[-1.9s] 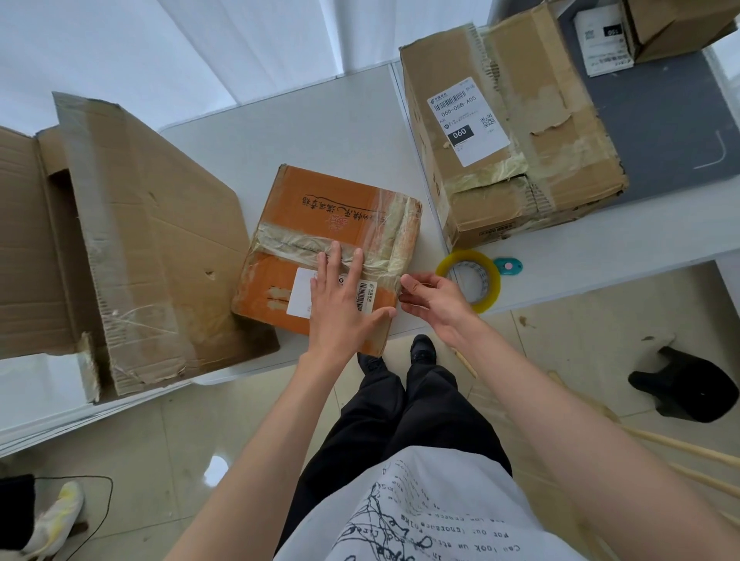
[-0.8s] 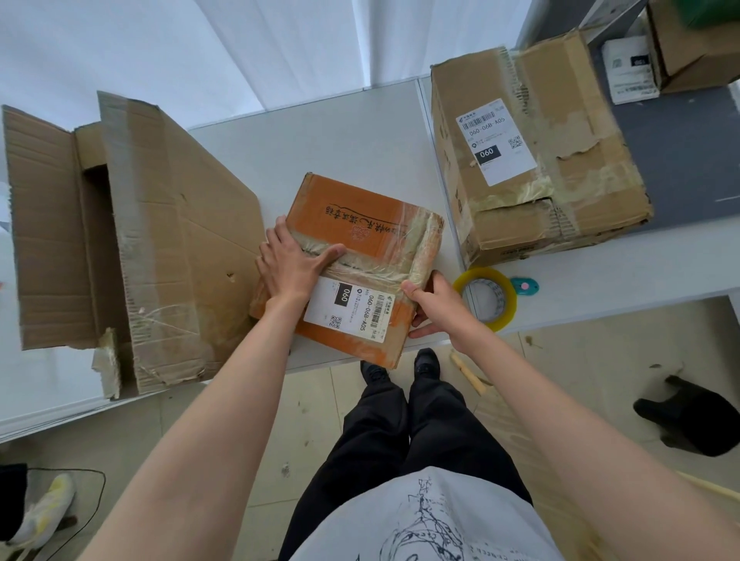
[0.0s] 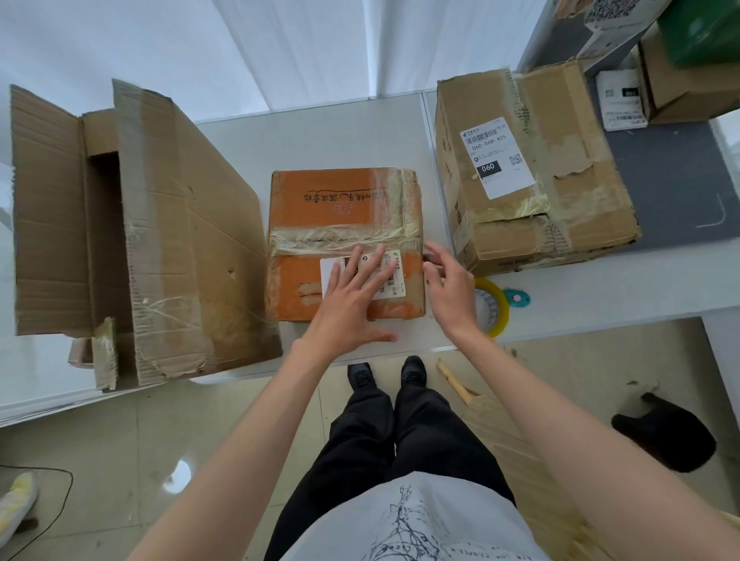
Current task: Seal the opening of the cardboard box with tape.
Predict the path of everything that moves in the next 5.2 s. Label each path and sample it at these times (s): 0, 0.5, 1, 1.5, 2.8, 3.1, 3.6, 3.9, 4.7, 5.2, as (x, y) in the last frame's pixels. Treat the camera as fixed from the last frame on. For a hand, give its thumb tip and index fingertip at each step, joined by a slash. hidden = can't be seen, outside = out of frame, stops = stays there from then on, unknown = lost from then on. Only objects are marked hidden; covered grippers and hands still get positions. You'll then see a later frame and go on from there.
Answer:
orange cardboard box: (346, 243) (347, 239) (345, 248) (353, 225) (373, 229) stops
yellow tape roll: (480, 308) (480, 308) (480, 308) (480, 308) (480, 308) (475, 309) (457, 332) (418, 325) (375, 326) (337, 342)
left hand: (399, 333)/(393, 256) (381, 316)/(395, 256) (362, 354)/(369, 292) (332, 303)/(341, 253) (314, 302)/(317, 238) (326, 315)/(327, 273) (356, 307)/(343, 268) (384, 306)/(388, 293) (332, 309)/(332, 314) (308, 247)/(300, 245)
right hand: (428, 263)/(423, 244) (466, 310)/(461, 299) (415, 245)/(414, 204) (420, 267)/(413, 230) (432, 318)/(434, 318) (490, 343)/(481, 324) (473, 368)/(468, 347) (433, 367)/(430, 345) (399, 364)/(395, 339) (347, 329)/(341, 338)

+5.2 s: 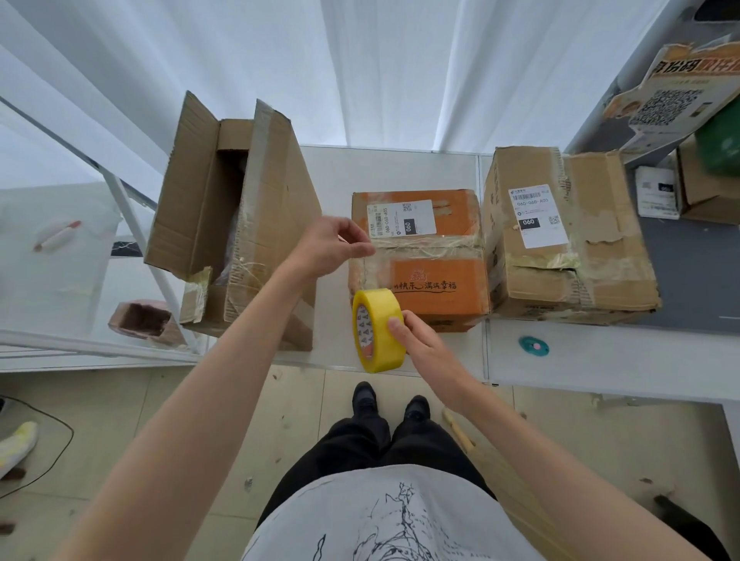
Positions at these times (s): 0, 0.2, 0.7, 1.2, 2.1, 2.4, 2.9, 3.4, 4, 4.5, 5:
yellow tape roll: (378, 330) (379, 324) (373, 298) (373, 284) (371, 291) (370, 320) (368, 335) (367, 343) (366, 349) (398, 369) (409, 360)
left hand: (371, 249)/(364, 246) (362, 251)/(357, 252) (359, 255)/(355, 256) (363, 249)/(358, 249) (363, 252)/(358, 252) (363, 252)/(359, 249) (364, 252)/(359, 248) (363, 249)/(357, 246) (368, 297)/(379, 275) (370, 342)/(381, 276) (389, 335)/(386, 272)
right hand: (390, 320)/(380, 330) (376, 322)/(368, 320) (364, 293)/(357, 299) (364, 276)/(356, 280) (364, 286)/(355, 297) (365, 313)/(356, 325) (363, 317)/(354, 338) (364, 328)/(354, 346) (355, 353)/(353, 350) (394, 374)/(387, 381) (392, 365)/(397, 368)

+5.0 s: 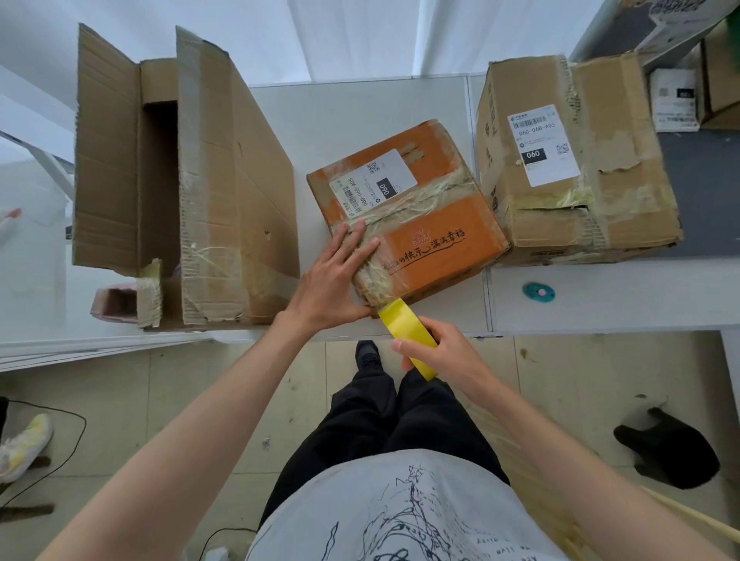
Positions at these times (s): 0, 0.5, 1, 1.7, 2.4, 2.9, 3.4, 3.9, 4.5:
orange cardboard box: (408, 214) (403, 206) (392, 180) (394, 139) (395, 139) (395, 141) (398, 143) (398, 142) (399, 136)
yellow tape roll: (409, 338) (423, 277) (398, 140) (313, 117) (434, 151) (449, 179) (467, 208) (460, 219) (465, 216)
left hand: (384, 304)/(373, 234) (378, 255)/(363, 191) (353, 155)/(354, 135) (320, 170)/(328, 166) (320, 168)/(324, 149) (318, 172)/(324, 152) (320, 170)/(327, 152) (319, 170)/(327, 151) (408, 224)/(380, 147)
right hand: (391, 340)/(397, 341) (418, 258)/(412, 284) (392, 81)/(362, 115) (321, 95)/(317, 124) (418, 95)/(421, 135) (425, 140)/(441, 173) (440, 168)/(451, 195) (438, 181)/(450, 196) (443, 187)/(451, 202)

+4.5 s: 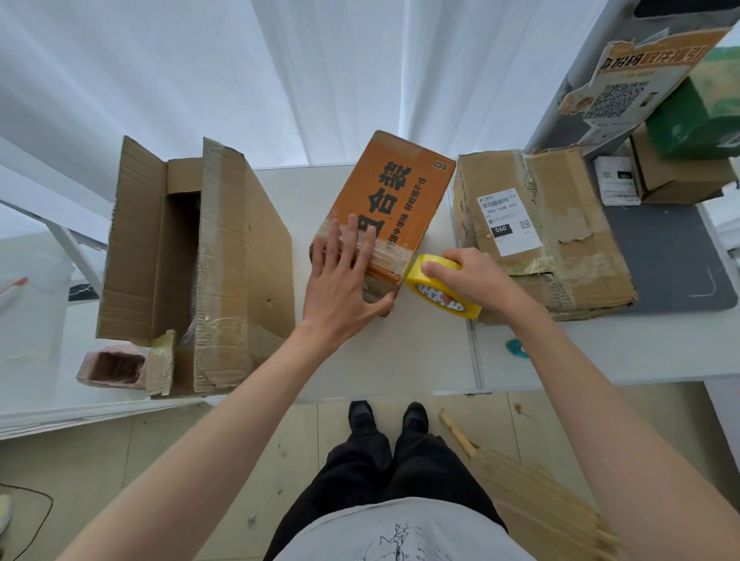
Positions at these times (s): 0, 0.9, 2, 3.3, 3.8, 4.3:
orange cardboard box: (385, 216) (391, 216) (394, 266) (400, 265) (399, 267) (373, 278)
yellow tape roll: (445, 286) (439, 284) (346, 304) (430, 283) (422, 283) (383, 304)
left hand: (395, 293)/(369, 229) (404, 288)/(370, 222) (358, 326)/(341, 312) (368, 319)/(332, 280) (399, 338)/(366, 290) (371, 349)/(334, 299)
right hand: (424, 262)/(432, 273) (432, 315)/(449, 288) (350, 314)/(349, 289) (451, 289)/(446, 260) (431, 288)/(439, 275) (389, 314)/(404, 302)

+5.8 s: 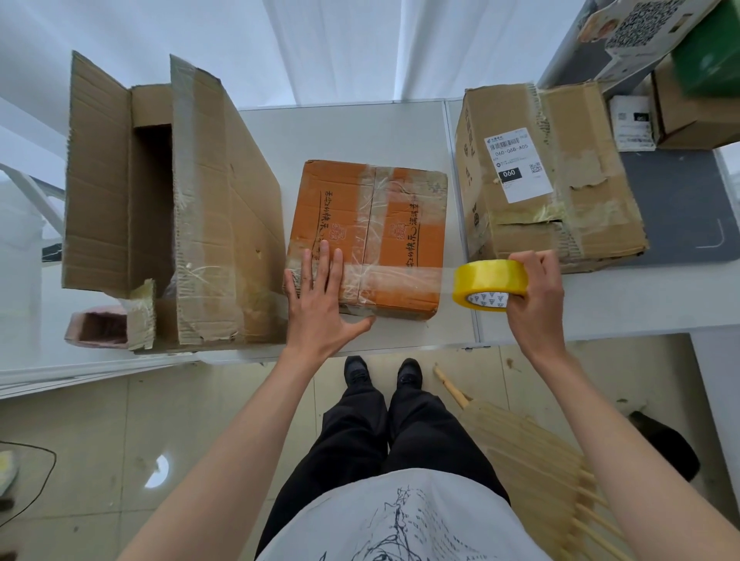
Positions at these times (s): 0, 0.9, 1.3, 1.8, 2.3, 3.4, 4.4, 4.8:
orange cardboard box: (368, 238) (377, 238) (376, 237) (374, 235) (388, 230) (340, 218) (353, 221) (354, 219)
yellow tape roll: (490, 285) (472, 302) (472, 302) (479, 300) (502, 270) (360, 214) (341, 210) (344, 214)
left hand: (377, 317)/(334, 251) (421, 338)/(395, 265) (422, 320)/(451, 260) (421, 306)/(443, 263) (447, 303)/(455, 245) (371, 274)/(334, 204) (366, 260)/(336, 209) (368, 260)/(334, 209)
right hand: (512, 286)/(508, 261) (492, 310)/(491, 290) (490, 312)/(497, 291) (496, 307)/(503, 295) (527, 277)/(532, 247) (369, 217)/(374, 167) (355, 213)/(374, 185) (367, 215)/(373, 188)

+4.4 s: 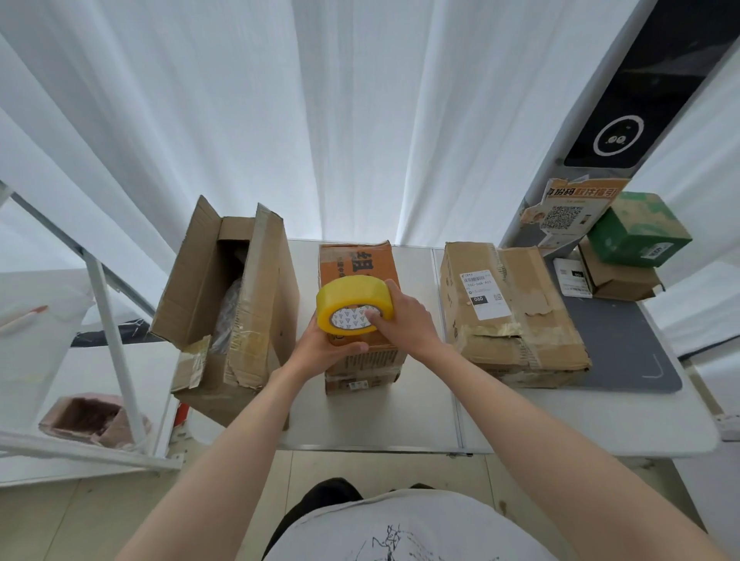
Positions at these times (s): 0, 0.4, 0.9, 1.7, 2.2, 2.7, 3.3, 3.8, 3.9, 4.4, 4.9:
orange cardboard box: (361, 315) (362, 313) (366, 311) (368, 306) (369, 304) (367, 308) (366, 306) (364, 308) (366, 308) (366, 307) (372, 305)
yellow tape roll: (354, 305) (356, 308) (389, 303) (405, 298) (404, 300) (396, 310) (405, 314) (403, 314) (413, 317) (446, 339) (442, 348)
left hand: (368, 343)/(348, 307) (370, 343)/(347, 307) (369, 346)/(340, 290) (349, 306)/(342, 295) (361, 304)/(343, 288) (364, 316)/(342, 283) (362, 317)/(346, 288) (389, 376)/(363, 321) (389, 376)/(364, 319) (396, 373)/(367, 318) (408, 360)/(402, 316)
right hand: (364, 307)/(379, 291) (372, 310)/(378, 292) (410, 303)/(415, 287) (410, 306)/(415, 291) (405, 303)/(410, 300) (400, 311)/(411, 302) (411, 317)/(414, 308) (406, 318)/(415, 304) (412, 320)/(421, 304) (449, 344)/(458, 326) (441, 353)/(446, 341)

